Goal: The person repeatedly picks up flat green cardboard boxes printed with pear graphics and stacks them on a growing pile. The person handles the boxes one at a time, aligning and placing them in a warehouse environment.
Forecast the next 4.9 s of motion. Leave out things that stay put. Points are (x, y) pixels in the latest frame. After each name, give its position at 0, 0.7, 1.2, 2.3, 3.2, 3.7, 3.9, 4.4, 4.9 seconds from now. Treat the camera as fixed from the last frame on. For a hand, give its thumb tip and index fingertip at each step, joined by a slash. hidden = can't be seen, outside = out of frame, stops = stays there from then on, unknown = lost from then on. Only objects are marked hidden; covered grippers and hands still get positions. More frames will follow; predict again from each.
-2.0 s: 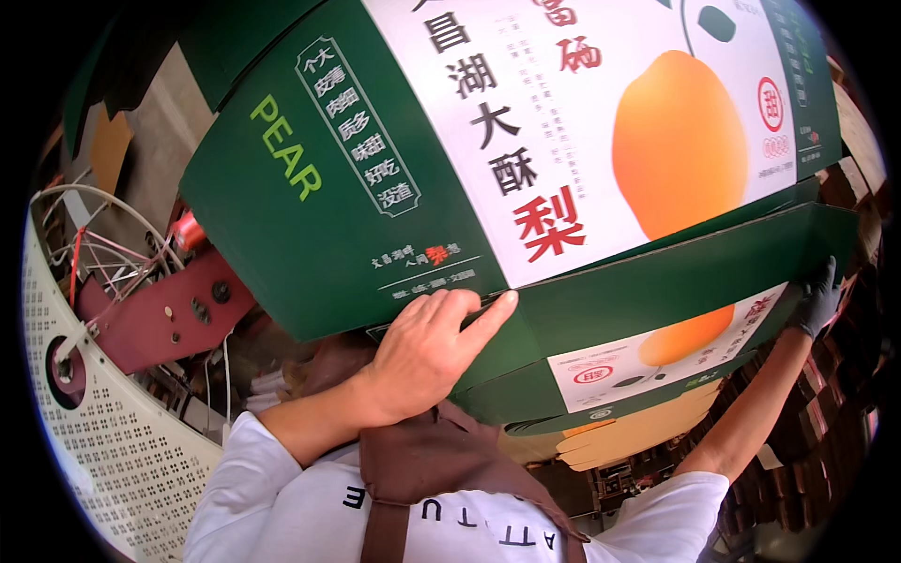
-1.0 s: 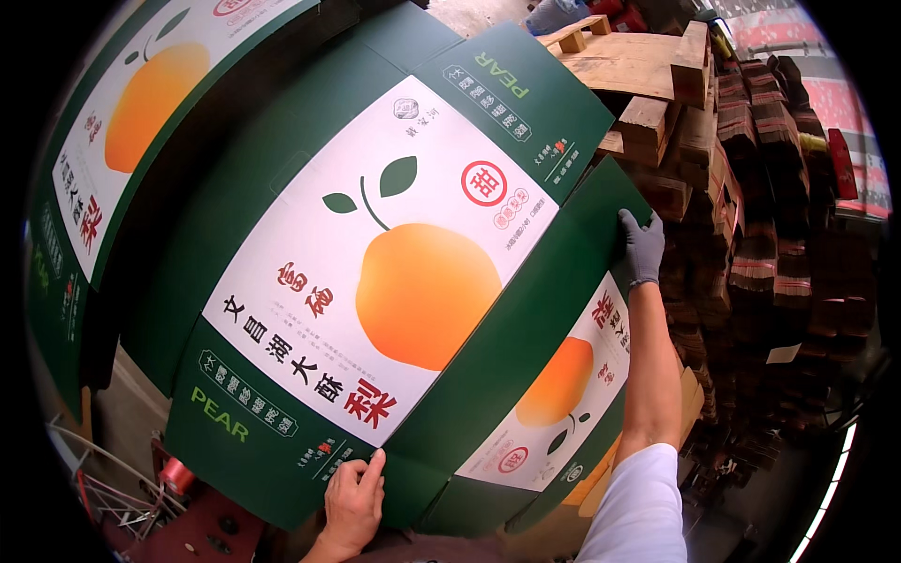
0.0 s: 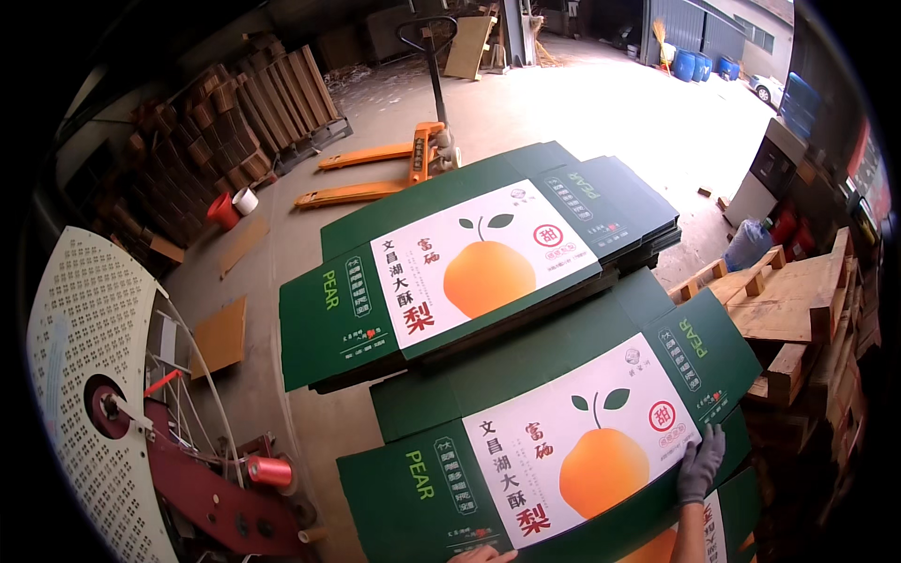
flat green box sheet with PEAR lettering: (476, 262) (476, 262) (476, 262) (476, 262) (497, 319) (579, 467) (580, 446) stops
left hand: outside/(516, 554) outside/(515, 558) outside/(523, 548) (468, 516)/(474, 503) (363, 478)/(373, 456) outside outside/(453, 562) (431, 556)/(456, 541) outside
right hand: (693, 446)/(710, 428) (695, 410)/(711, 389) (617, 458)/(644, 433) (509, 508)/(541, 485) (518, 379)/(521, 377) (589, 535)/(597, 527) (585, 516)/(590, 508) outside unknown

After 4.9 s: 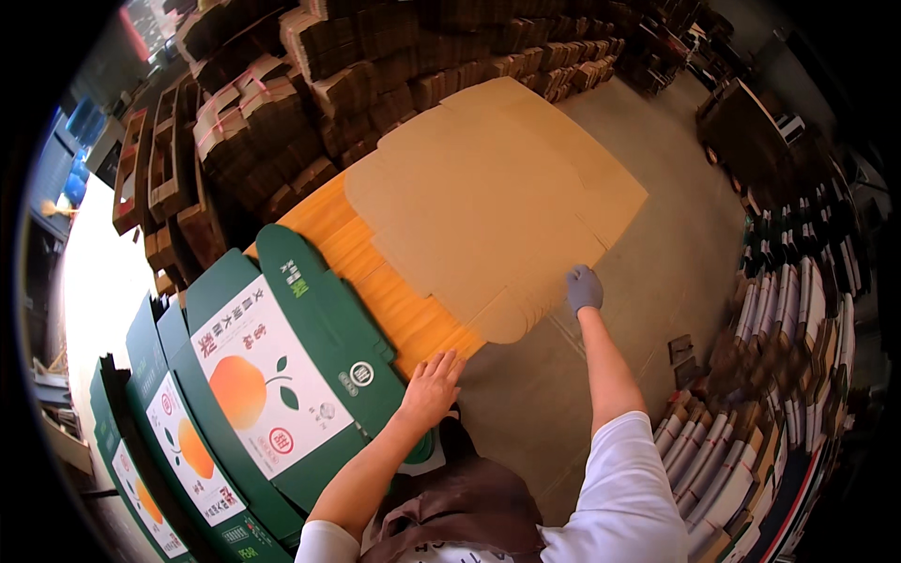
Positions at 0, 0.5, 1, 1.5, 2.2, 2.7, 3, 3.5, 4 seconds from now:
green pear-print box blank with rounded flaps and brown back: (493, 208) (498, 203) (500, 176) (289, 330) (234, 406) (240, 443) (239, 458) (207, 431) (228, 413)
left hand: (457, 391)/(461, 360) (468, 373)/(468, 339) (437, 320)/(430, 317) (126, 216)/(164, 205) (271, 519)/(280, 522) (242, 531)/(270, 516) (246, 478)/(261, 480) (261, 463)/(261, 461) (300, 518)/(300, 515)
right hand: (570, 274)/(575, 271) (581, 250)/(594, 250) (617, 195)/(629, 204) (434, 437)/(447, 442) (354, 457)/(366, 437) (323, 456)/(329, 448) (340, 467)/(339, 458) (319, 473)/(321, 456) (199, 281)/(195, 260)

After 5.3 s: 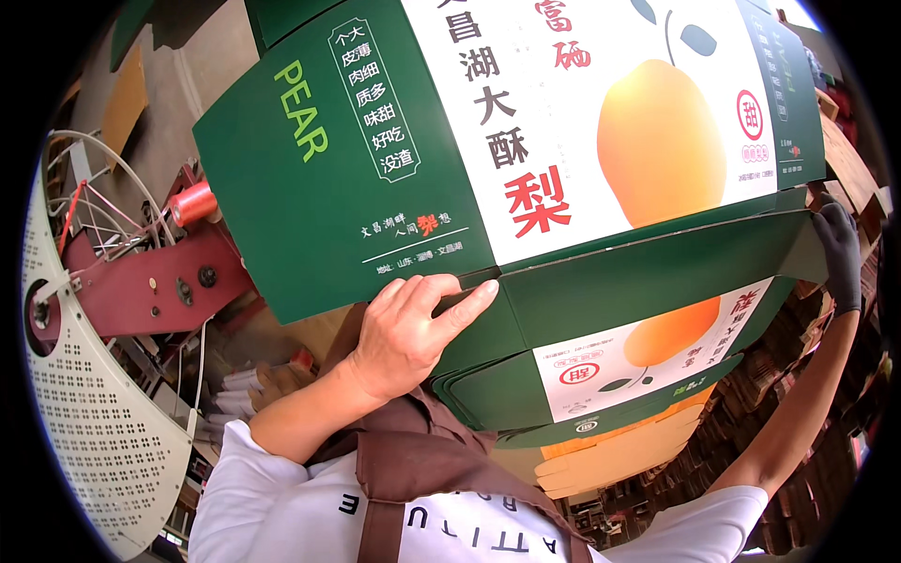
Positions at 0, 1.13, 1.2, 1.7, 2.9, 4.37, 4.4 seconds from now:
left hand: (452, 313)/(489, 289) (451, 311)/(493, 282) (451, 309)/(492, 280) (435, 309)/(483, 279) (430, 308)/(475, 277) (466, 277)/(498, 255) (468, 275)/(492, 252)
right hand: (822, 216)/(823, 217) (817, 214)/(819, 210) (817, 215)/(820, 214) (798, 210)/(805, 212) (777, 192)/(787, 184) (567, 143)/(622, 106) (537, 149)/(590, 105)

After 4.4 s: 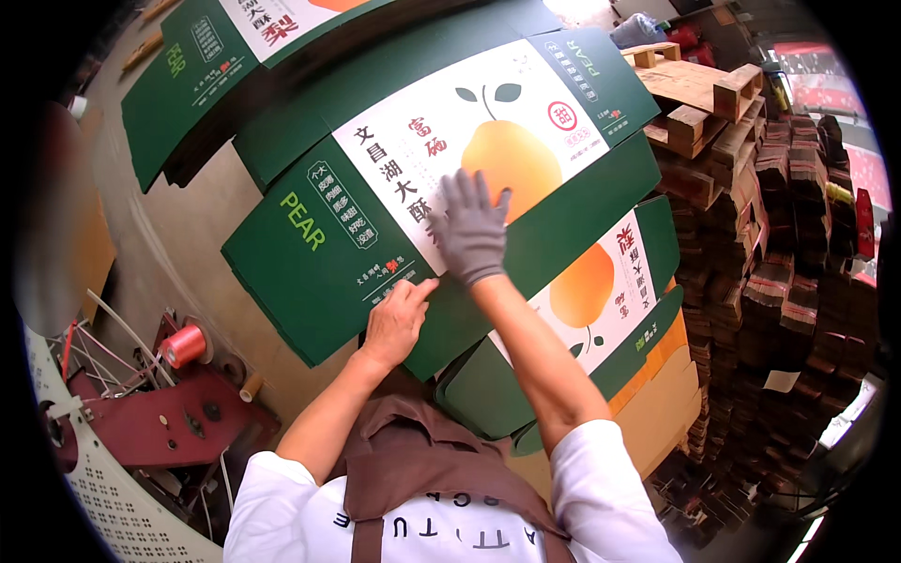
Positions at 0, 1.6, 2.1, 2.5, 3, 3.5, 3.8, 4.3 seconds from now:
flat green box sheet with PEAR lettering: (289, 14) (289, 14) outside (437, 61) (504, 140) (517, 145) (545, 171) (545, 171)
green pear-print box blank with rounded flaps and brown back: (662, 408) (662, 408) (662, 408) (662, 408) (662, 408) (662, 408) (638, 439) (641, 447)
left hand: (422, 306)/(430, 284) (262, 173)/(251, 130) (205, 140)/(213, 107) (308, 275)/(319, 240) (389, 324)/(395, 309) (408, 323)/(431, 296) (544, 434)/(566, 430) (562, 434)/(579, 424)
right hand: (433, 215)/(452, 178) (577, 149)/(600, 134) (366, 40)/(349, 62) (476, 150)/(479, 139) (535, 228)/(534, 222) (569, 360)/(568, 354) (580, 457)/(574, 456) (571, 451)/(565, 451)

